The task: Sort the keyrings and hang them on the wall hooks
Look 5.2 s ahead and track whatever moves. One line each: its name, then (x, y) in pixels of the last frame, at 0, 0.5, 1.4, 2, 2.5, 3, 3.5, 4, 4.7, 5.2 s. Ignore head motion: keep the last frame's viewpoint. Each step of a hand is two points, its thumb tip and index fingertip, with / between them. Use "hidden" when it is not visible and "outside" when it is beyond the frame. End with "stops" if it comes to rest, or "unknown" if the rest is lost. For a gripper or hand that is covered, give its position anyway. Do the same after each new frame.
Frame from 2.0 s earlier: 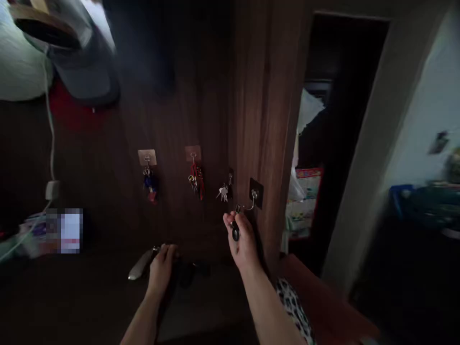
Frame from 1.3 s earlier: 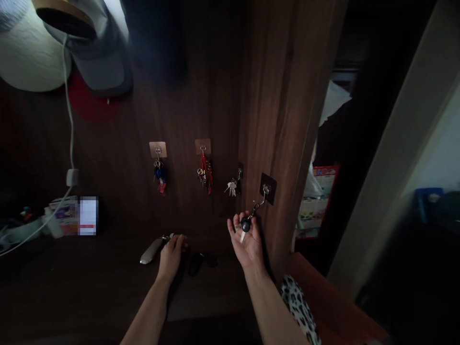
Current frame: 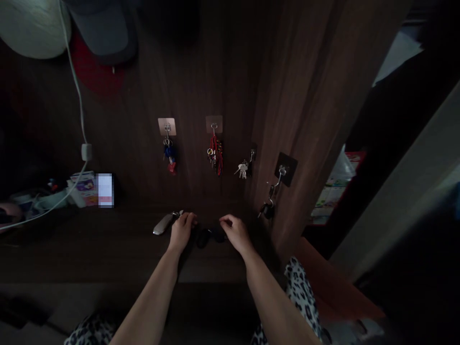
bunch of dark navy keys: (209, 236) (204, 236) (209, 228) (211, 230) (213, 229) (225, 216) (253, 192) (259, 198) (261, 201) (265, 202)
left hand: (193, 213)/(197, 219) (194, 214)/(197, 219) (207, 221)/(208, 224) stops
right hand: (221, 221)/(219, 221) (211, 232)/(211, 231) (213, 219)/(212, 222) (214, 218)/(212, 223) (214, 220)/(211, 221) (229, 210)/(227, 208) (264, 188)/(261, 184) (269, 195)/(265, 189) (252, 203)/(250, 200) (226, 204)/(231, 201)

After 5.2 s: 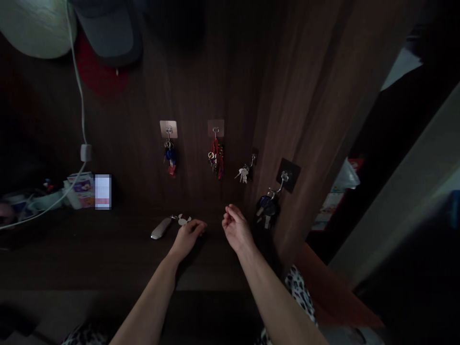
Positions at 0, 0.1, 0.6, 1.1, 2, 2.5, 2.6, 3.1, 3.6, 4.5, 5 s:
keyring with silver fob: (162, 227) (162, 227) (162, 227) (166, 227) (180, 225) (197, 227) (201, 230) (201, 230) (203, 230) (211, 239) (210, 238)
left hand: (205, 224)/(206, 227) (205, 224)/(206, 227) (202, 222)/(204, 224) (175, 219)/(177, 213) (184, 223)/(184, 223) (195, 225)/(197, 224) (197, 226)/(198, 225) (200, 222)/(201, 220) (199, 220)/(201, 221) (197, 219)/(199, 218) (196, 217)/(197, 216)
right hand: (227, 208)/(231, 206) (221, 208)/(225, 205) (213, 220)/(212, 219) (212, 220)/(212, 220) (212, 221)/(211, 221) (207, 224)/(205, 223) (205, 225)/(203, 224) (206, 221)/(207, 223) (208, 219)/(207, 223) (206, 221)/(202, 228) (204, 222)/(199, 226)

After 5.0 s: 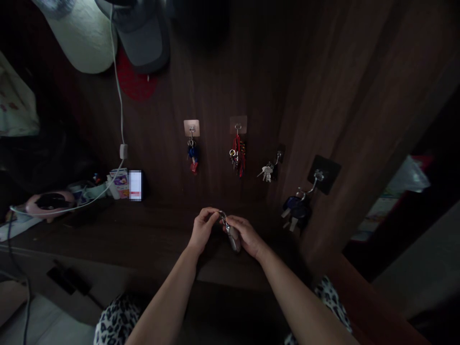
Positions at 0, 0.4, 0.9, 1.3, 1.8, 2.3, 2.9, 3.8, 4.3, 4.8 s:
keyring with silver fob: (232, 235) (236, 227) (246, 222) (256, 217) (272, 210) (276, 213) (279, 216) (280, 212) (282, 218) (283, 217)
left hand: (218, 214)/(219, 212) (208, 209)/(208, 209) (207, 210)/(210, 212) (217, 218)/(219, 219) stops
right hand: (226, 219)/(221, 223) (236, 212)/(229, 215) (250, 208)/(243, 207) (264, 202)/(257, 201) (290, 194)/(282, 189) (295, 200)/(289, 194) (298, 209)/(286, 199) (279, 215)/(276, 206) (270, 213)/(268, 210) (242, 217)/(240, 220)

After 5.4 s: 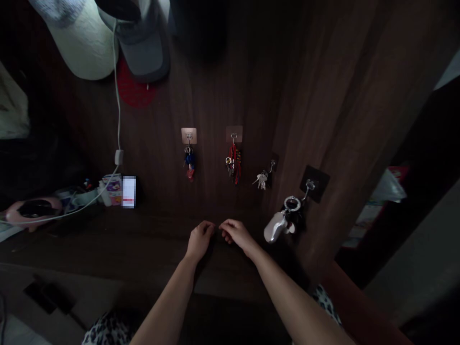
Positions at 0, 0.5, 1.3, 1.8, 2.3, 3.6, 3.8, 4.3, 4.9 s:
blue keys with red tag: (189, 162) (189, 162) (189, 162) (189, 162) (189, 162) (189, 162) (189, 158) (188, 153) (179, 148)
left hand: (212, 226)/(215, 228) (211, 226)/(215, 229) (207, 219)/(207, 215) (197, 220)/(197, 202) (192, 220)/(190, 202) (186, 165)/(182, 161) (194, 154)/(183, 149) (192, 154)/(189, 153) (194, 141)/(190, 143)
right hand: (220, 225)/(220, 230) (221, 223)/(220, 228) (228, 221)/(224, 216) (241, 219)/(240, 200) (244, 218)/(245, 198) (222, 225)/(215, 226) stops

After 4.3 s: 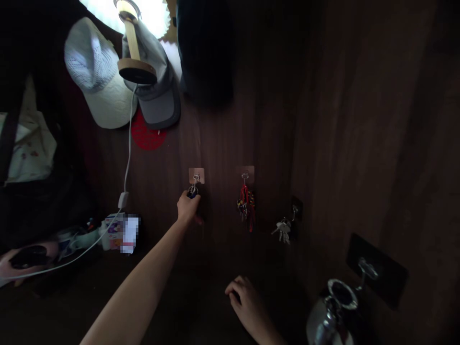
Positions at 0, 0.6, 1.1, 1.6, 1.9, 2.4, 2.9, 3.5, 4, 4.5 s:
blue keys with red tag: (194, 195) (184, 192) (187, 216) (192, 249) (195, 273) stops
keyring with red cords and charms: (247, 206) (247, 206) (247, 206) (247, 206) (246, 197) (241, 209) (234, 201) (213, 271) (227, 300) (227, 300)
left hand: (198, 197)/(196, 196) (200, 185)/(196, 187) (199, 216)/(187, 203) (218, 252)/(215, 243) (259, 197)/(240, 191) (250, 202)/(241, 192) (248, 189)/(249, 182) (228, 255)/(233, 251) (274, 241)/(266, 228) (295, 233)/(288, 228)
right hand: (235, 295)/(226, 297) (236, 294)/(227, 296) (236, 293)/(227, 294) (235, 293)/(227, 295) (234, 292)/(226, 295) (236, 293)/(227, 295) (236, 293)/(228, 294) (238, 291)/(228, 289) (257, 281)/(254, 268) (254, 274)/(250, 263)

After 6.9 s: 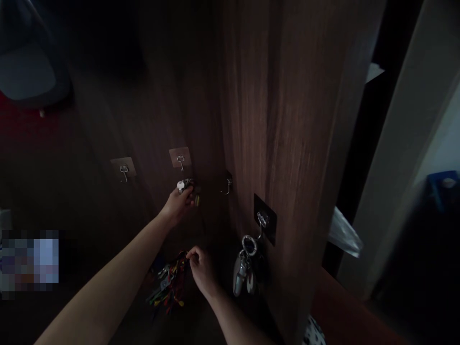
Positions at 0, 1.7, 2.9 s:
keyring with silver fob: (243, 269) (220, 272) (183, 269)
left hand: (196, 189)/(193, 188) (231, 264)/(233, 257) (189, 272)/(191, 256)
right hand: (195, 261)/(186, 260) (220, 262)/(219, 256) (236, 249)/(231, 242)

